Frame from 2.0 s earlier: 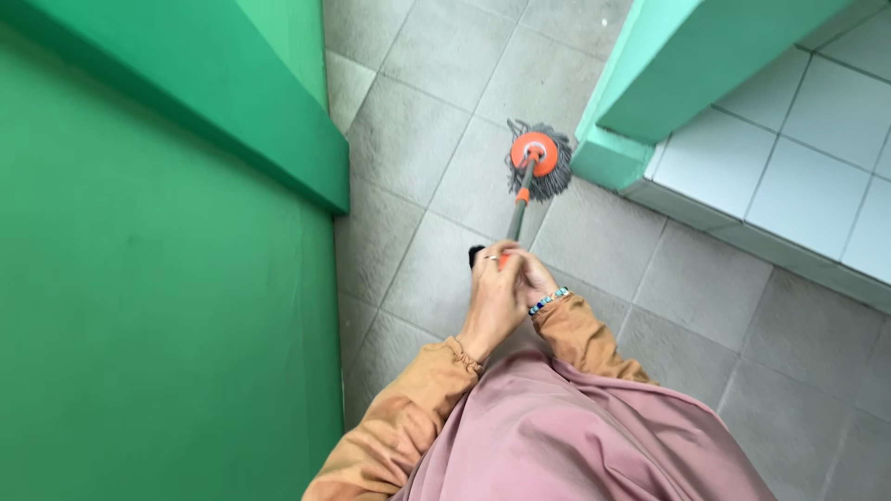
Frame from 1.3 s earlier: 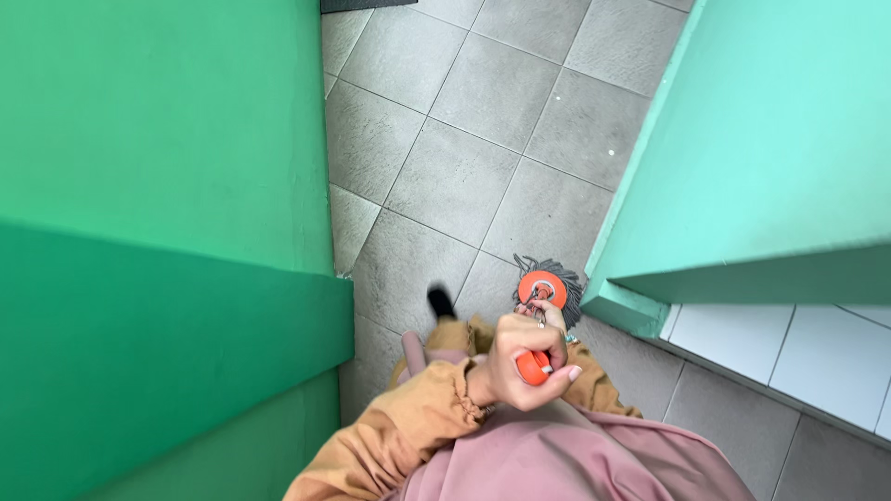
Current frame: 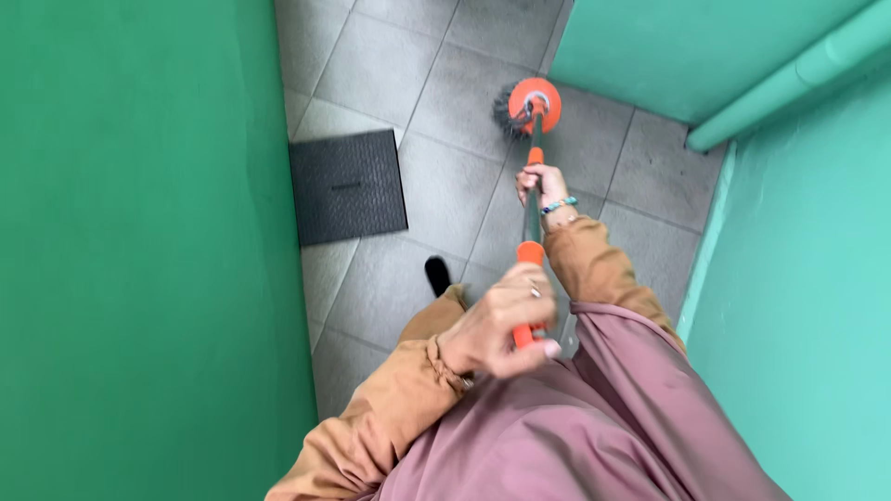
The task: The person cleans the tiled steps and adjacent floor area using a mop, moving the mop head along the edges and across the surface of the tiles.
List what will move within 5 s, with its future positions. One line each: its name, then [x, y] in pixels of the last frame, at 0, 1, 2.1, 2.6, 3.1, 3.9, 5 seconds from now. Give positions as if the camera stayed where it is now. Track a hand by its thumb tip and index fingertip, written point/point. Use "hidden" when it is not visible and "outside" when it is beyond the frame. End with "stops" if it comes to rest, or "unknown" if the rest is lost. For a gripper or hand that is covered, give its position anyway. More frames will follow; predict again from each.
orange and grey spin mop: [536, 154] [496, 107] [571, 108] [544, 118] [529, 106] [532, 183] [505, 149]
left hand: [553, 351]/[539, 327] [454, 168]/[450, 157] [564, 211]/[561, 216] [569, 221]/[565, 224] [539, 203]/[534, 204] [580, 286]/[579, 287] [559, 239]/[562, 244]
right hand: [525, 167]/[534, 176] [466, 146]/[465, 156] [575, 221]/[591, 198] [561, 249]/[569, 218] [526, 224]/[533, 210] [583, 315]/[588, 292] [563, 269]/[564, 246]

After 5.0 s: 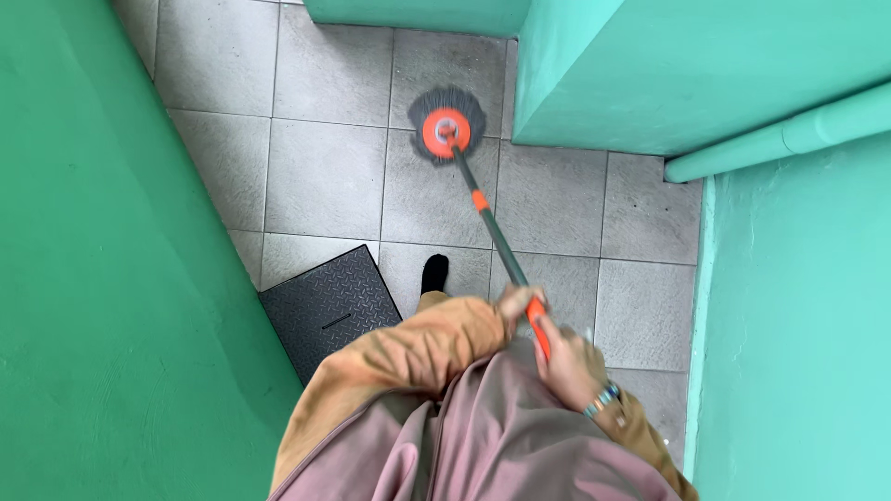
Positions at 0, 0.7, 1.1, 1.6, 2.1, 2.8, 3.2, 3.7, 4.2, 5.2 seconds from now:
orange and grey spin mop: [480, 200] [458, 150] [491, 207] [516, 233] [483, 240] [496, 240] [499, 205] [483, 266] [520, 218] [413, 271]
left hand: [540, 294]/[543, 300] [507, 231]/[497, 240] [562, 304]/[526, 300] [582, 342]/[585, 347] [529, 348]/[529, 354] [540, 342]/[514, 332] [518, 286]/[518, 293] [536, 357]/[535, 359] [534, 300]/[537, 304] [449, 371]/[448, 376]
right hand: [539, 347]/[541, 320] [499, 274]/[498, 246] [555, 358]/[561, 334] [570, 393]/[576, 372] [510, 387]/[512, 359] [522, 394]/[530, 361] [511, 339]/[520, 301] [535, 424]/[531, 382] [521, 353]/[534, 315] [435, 445]/[439, 392]

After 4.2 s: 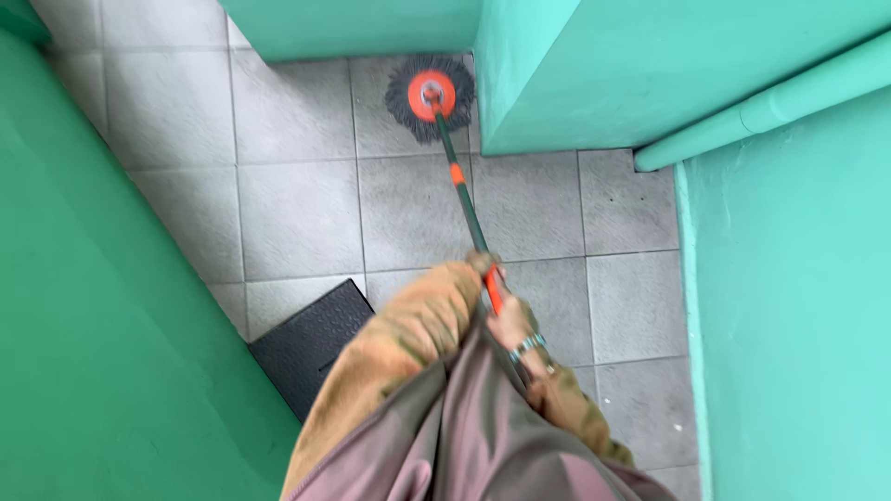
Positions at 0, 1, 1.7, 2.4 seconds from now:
orange and grey spin mop: [457, 174] [367, 254] [329, 291] [350, 234]
left hand: [496, 252]/[501, 256] [433, 343]/[432, 348] [373, 376]/[376, 379] [377, 327]/[378, 329]
right hand: [490, 302]/[493, 261] [430, 413]/[421, 362] [359, 430]/[362, 390] [342, 380]/[357, 338]

